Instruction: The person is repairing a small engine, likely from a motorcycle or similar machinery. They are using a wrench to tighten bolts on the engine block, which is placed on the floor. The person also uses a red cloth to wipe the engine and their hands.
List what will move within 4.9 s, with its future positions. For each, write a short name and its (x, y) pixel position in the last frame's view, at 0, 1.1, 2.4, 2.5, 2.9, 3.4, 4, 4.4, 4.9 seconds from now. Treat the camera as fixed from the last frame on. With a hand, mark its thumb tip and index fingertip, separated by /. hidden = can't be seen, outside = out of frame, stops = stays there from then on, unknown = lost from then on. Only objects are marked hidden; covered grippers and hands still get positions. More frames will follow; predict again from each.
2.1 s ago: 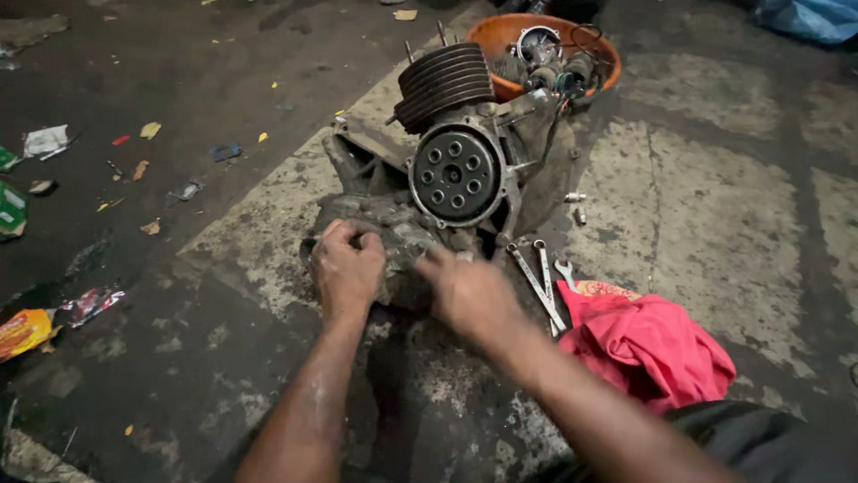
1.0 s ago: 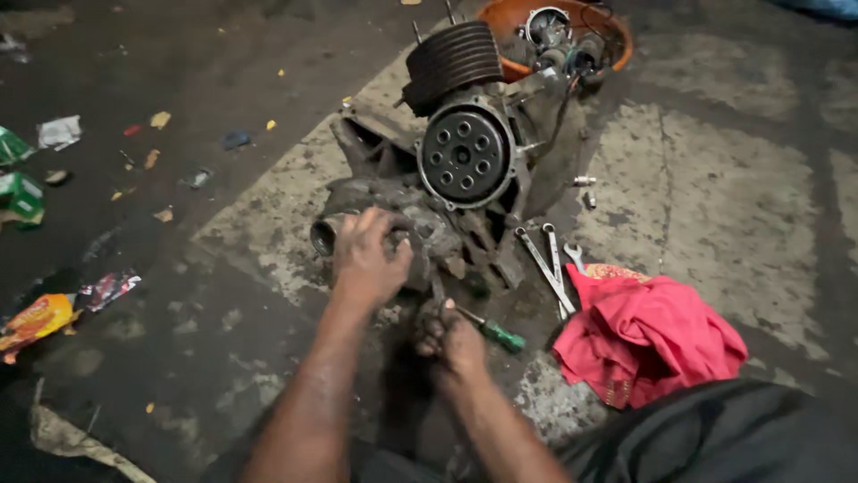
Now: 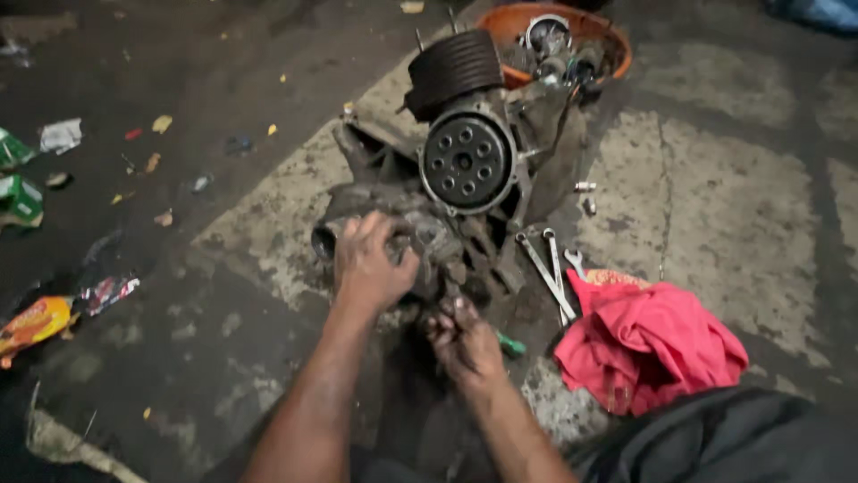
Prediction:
flat metal scraper tool: (450, 293) (469, 288) (442, 296) (466, 289) (468, 285) (459, 284) (466, 284) (463, 282) (455, 296)
right hand: (461, 301)/(456, 301) (476, 282)/(469, 281) (461, 305)/(456, 296) (477, 304)/(471, 294) (483, 293)/(474, 291) (456, 293)/(455, 289) (457, 284)/(461, 275) (457, 289)/(458, 283) (446, 296)/(450, 297)

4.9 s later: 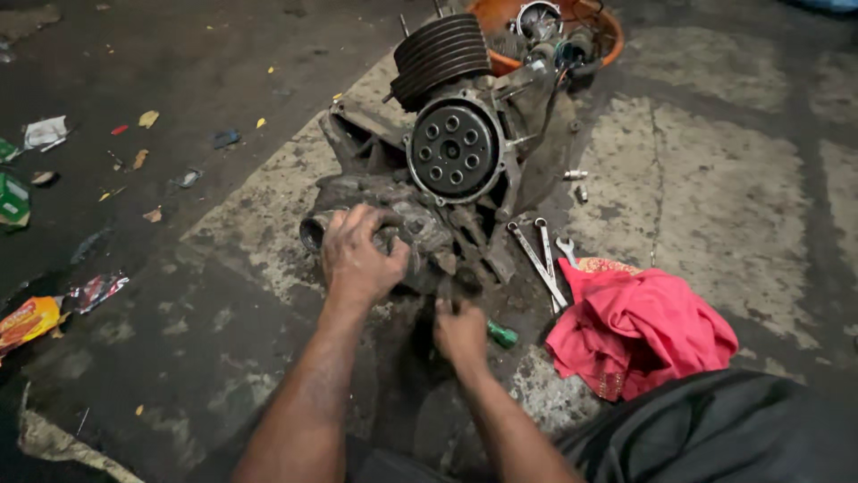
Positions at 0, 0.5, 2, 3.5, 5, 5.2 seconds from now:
flat metal scraper tool: (449, 288) (459, 274) (454, 284) (445, 285) (446, 278) (441, 269)

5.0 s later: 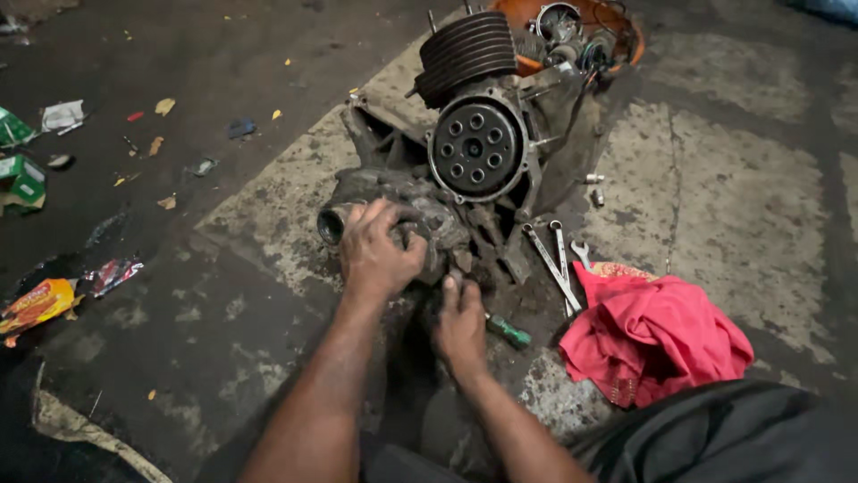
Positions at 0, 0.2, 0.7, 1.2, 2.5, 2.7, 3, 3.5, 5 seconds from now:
red cloth: (654, 337) (654, 337) (654, 337) (648, 340) (632, 309) (611, 286) (610, 218) (596, 211) (645, 353)
flat metal scraper tool: (456, 278) (451, 269) (436, 280) hidden hidden hidden hidden hidden hidden
left hand: (413, 236)/(411, 217) (413, 236)/(411, 217) (419, 231)/(414, 214) (424, 233)/(412, 199) (539, 278)/(549, 292) (460, 267)/(458, 266) (412, 197)/(402, 192) (407, 205)/(397, 204) (427, 229)/(425, 216)
right hand: (446, 281)/(450, 288) (445, 278)/(444, 287) (440, 301)/(448, 290) (604, 333)/(610, 301) (549, 321)/(545, 261) (605, 226)/(595, 225) (537, 175)/(536, 180) (581, 173)/(573, 180) (598, 321)/(602, 308)

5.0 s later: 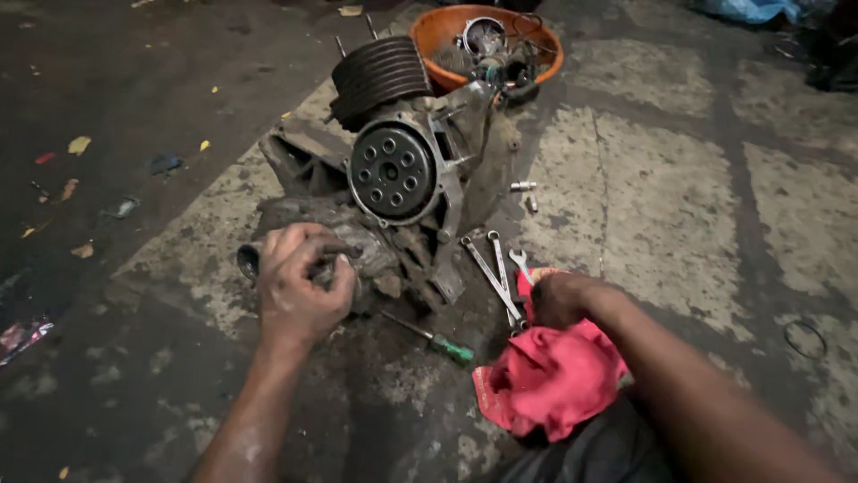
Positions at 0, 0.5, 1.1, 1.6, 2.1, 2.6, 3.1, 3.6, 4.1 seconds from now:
red cloth: (552, 373) (525, 359) stops
flat metal scraper tool: hidden hidden (460, 240) (431, 231) (431, 235) (426, 244) (420, 249) (412, 246) (412, 242)
left hand: (341, 260)/(337, 247) (331, 245)/(329, 236) (335, 254)/(332, 242) (345, 260)/(337, 249) (340, 260)/(333, 248) (336, 259)/(332, 246) stops
right hand: (542, 327)/(546, 313) (552, 309)/(549, 293) (471, 244)/(467, 231) (442, 236)/(440, 216) (442, 249)/(441, 232) (438, 263)/(434, 239) (444, 289)/(431, 253) (433, 263)/(422, 239) (426, 264)/(430, 243)

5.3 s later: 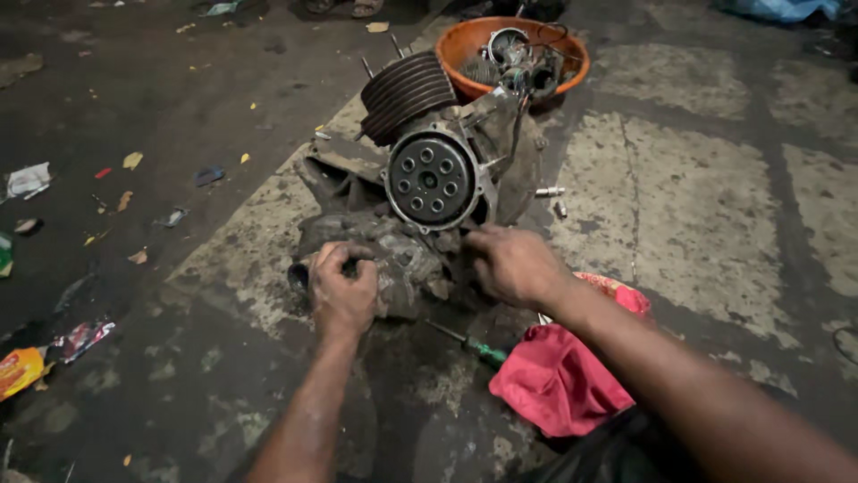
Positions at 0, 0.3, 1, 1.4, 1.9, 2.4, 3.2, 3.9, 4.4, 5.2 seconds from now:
flat metal scraper tool: (466, 237) (468, 280) (491, 294) (452, 326) (441, 300) (440, 313) (423, 325) (367, 233) (353, 215) (346, 213)
left hand: (364, 262)/(365, 257) (365, 263)/(365, 259) (364, 261)/(362, 259) (368, 260)/(369, 254) (362, 251)/(353, 245) (359, 252)/(356, 248) (355, 253)/(357, 249) (308, 224)/(311, 216) (299, 216)/(304, 211) (292, 213)/(295, 207)
right hand: (483, 269)/(469, 252) (495, 298)/(457, 277) (516, 321)/(471, 297) (472, 339)/(463, 325) (444, 310)/(448, 308) (435, 318)/(439, 321) (422, 341)/(411, 334) (396, 232)/(371, 218) (387, 230)/(366, 223) (383, 243)/(367, 227)

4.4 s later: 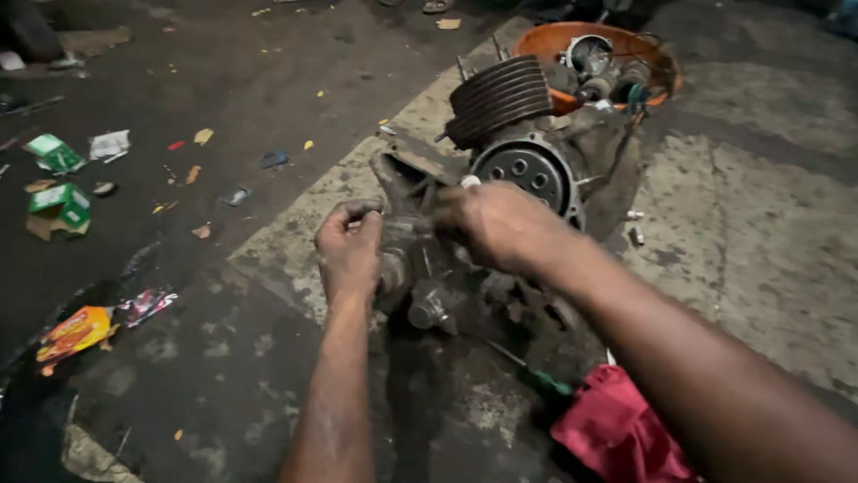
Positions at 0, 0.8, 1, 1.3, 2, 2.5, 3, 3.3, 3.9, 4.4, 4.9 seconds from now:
flat metal scraper tool: (429, 219) (421, 215) (421, 222) (393, 191) hidden hidden hidden hidden hidden hidden hidden
left hand: (373, 213)/(377, 208) (365, 208)/(369, 203) (359, 204)/(362, 197) (352, 207)/(353, 197) (329, 206)/(327, 191) (335, 191)/(339, 189) (324, 189)/(326, 188) (337, 223)/(332, 211) (356, 237)/(353, 225) (373, 221)/(368, 213) (364, 225)/(364, 218)
right hand: (463, 238)/(440, 228) (456, 251)/(440, 232) (444, 245)/(427, 213) (415, 222)/(397, 210) (423, 252)/(406, 245) (398, 204)/(392, 192) (454, 287)/(443, 253) (502, 323)/(497, 300) (493, 318)/(498, 297) (492, 316)/(501, 293) (490, 315)/(495, 297)

